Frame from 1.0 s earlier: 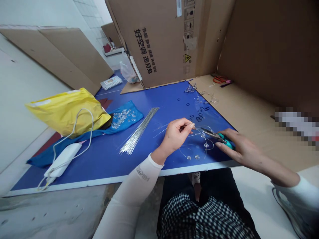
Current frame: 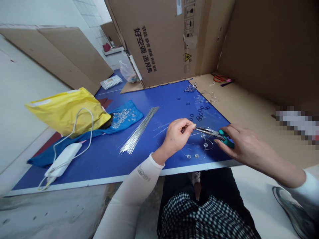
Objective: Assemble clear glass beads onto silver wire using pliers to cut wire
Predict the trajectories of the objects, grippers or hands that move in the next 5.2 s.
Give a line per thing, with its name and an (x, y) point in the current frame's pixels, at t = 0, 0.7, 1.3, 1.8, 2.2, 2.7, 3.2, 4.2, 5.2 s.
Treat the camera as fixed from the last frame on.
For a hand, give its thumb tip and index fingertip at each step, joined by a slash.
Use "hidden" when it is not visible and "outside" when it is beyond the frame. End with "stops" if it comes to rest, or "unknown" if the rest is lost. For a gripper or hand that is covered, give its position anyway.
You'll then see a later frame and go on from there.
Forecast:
right hand: (215, 141)/(219, 137) (216, 141)/(223, 140) (216, 142)/(225, 141) (216, 141)/(222, 139) (216, 142)/(224, 140) (216, 142)/(226, 142) stops

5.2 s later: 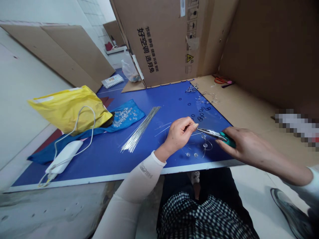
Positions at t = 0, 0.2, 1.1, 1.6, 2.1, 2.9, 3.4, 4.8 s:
green-handled pliers: (221, 136) (220, 135) (223, 128) (233, 129) stops
silver wire with clear beads: (201, 141) (201, 140) (199, 136) (197, 137) (197, 134) (192, 127) (193, 122) (192, 116)
left hand: (200, 124)/(194, 132) (198, 122)/(193, 131) (192, 118)/(190, 125) (193, 120)/(190, 127) (191, 119)/(188, 127) (185, 113)/(188, 118) (185, 112)/(185, 115) (182, 113)/(181, 114)
right hand: (216, 142)/(227, 143) (217, 142)/(225, 141) (219, 134)/(224, 131) (203, 125)/(201, 127) (198, 118)/(199, 126) (198, 118)/(193, 120) (202, 113)/(198, 116) (199, 117)/(199, 108)

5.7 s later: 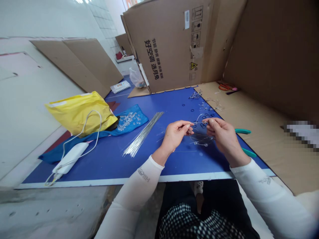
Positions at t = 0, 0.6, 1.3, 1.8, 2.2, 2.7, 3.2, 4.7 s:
silver wire with clear beads: (199, 123) (193, 119) stops
left hand: (192, 125)/(194, 125) (182, 120)/(182, 120) (183, 121)/(182, 122) (187, 121)/(185, 122) (188, 121)/(187, 123) (185, 120)/(186, 120) (185, 121)/(187, 119) (184, 119)/(185, 121)
right hand: (207, 118)/(205, 123) (205, 119)/(200, 122) (205, 121)/(201, 124) (204, 121)/(202, 120) (196, 129)/(202, 114) (205, 126)/(205, 111) (208, 120)/(207, 117) (210, 118)/(208, 121)

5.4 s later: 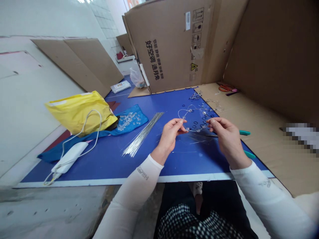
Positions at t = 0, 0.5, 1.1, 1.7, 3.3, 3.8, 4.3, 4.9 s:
silver wire with clear beads: (193, 118) (195, 132) (195, 137) (196, 139) hidden (192, 133) (187, 130) (183, 128)
left hand: (184, 120)/(185, 122) (194, 128)/(196, 126) (192, 123)/(196, 126) (194, 126)/(194, 121) unknown
right hand: (210, 120)/(208, 121) (204, 125)/(201, 126) (205, 124)/(203, 126) (206, 124)/(204, 126) unknown

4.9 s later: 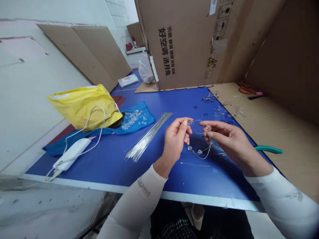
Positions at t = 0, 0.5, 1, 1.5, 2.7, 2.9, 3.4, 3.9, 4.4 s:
left hand: (188, 120)/(192, 121) (190, 126)/(193, 117) (193, 125)/(199, 124) (193, 125)/(193, 125) (195, 127)/(195, 128) stops
right hand: (206, 132)/(202, 125) (208, 128)/(207, 125) (206, 132)/(207, 124) (206, 133)/(208, 130) (206, 132)/(205, 132) stops

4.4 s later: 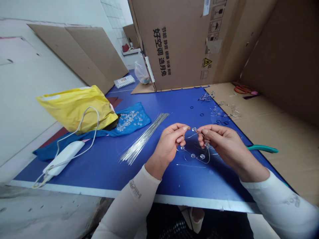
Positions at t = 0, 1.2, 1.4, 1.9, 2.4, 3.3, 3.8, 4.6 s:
left hand: (190, 127)/(189, 129) (190, 128)/(188, 130) (189, 127)/(189, 130) (191, 127)/(191, 129) (190, 129)/(191, 129) (183, 132)/(187, 123) (185, 128)/(187, 124) (185, 129)/(187, 122)
right hand: (201, 131)/(198, 133) (197, 135)/(194, 136) (197, 135)/(194, 136) (198, 133)/(201, 140) (196, 133)/(196, 138) (199, 133)/(196, 130) (202, 126)/(197, 129) (200, 127)/(198, 129)

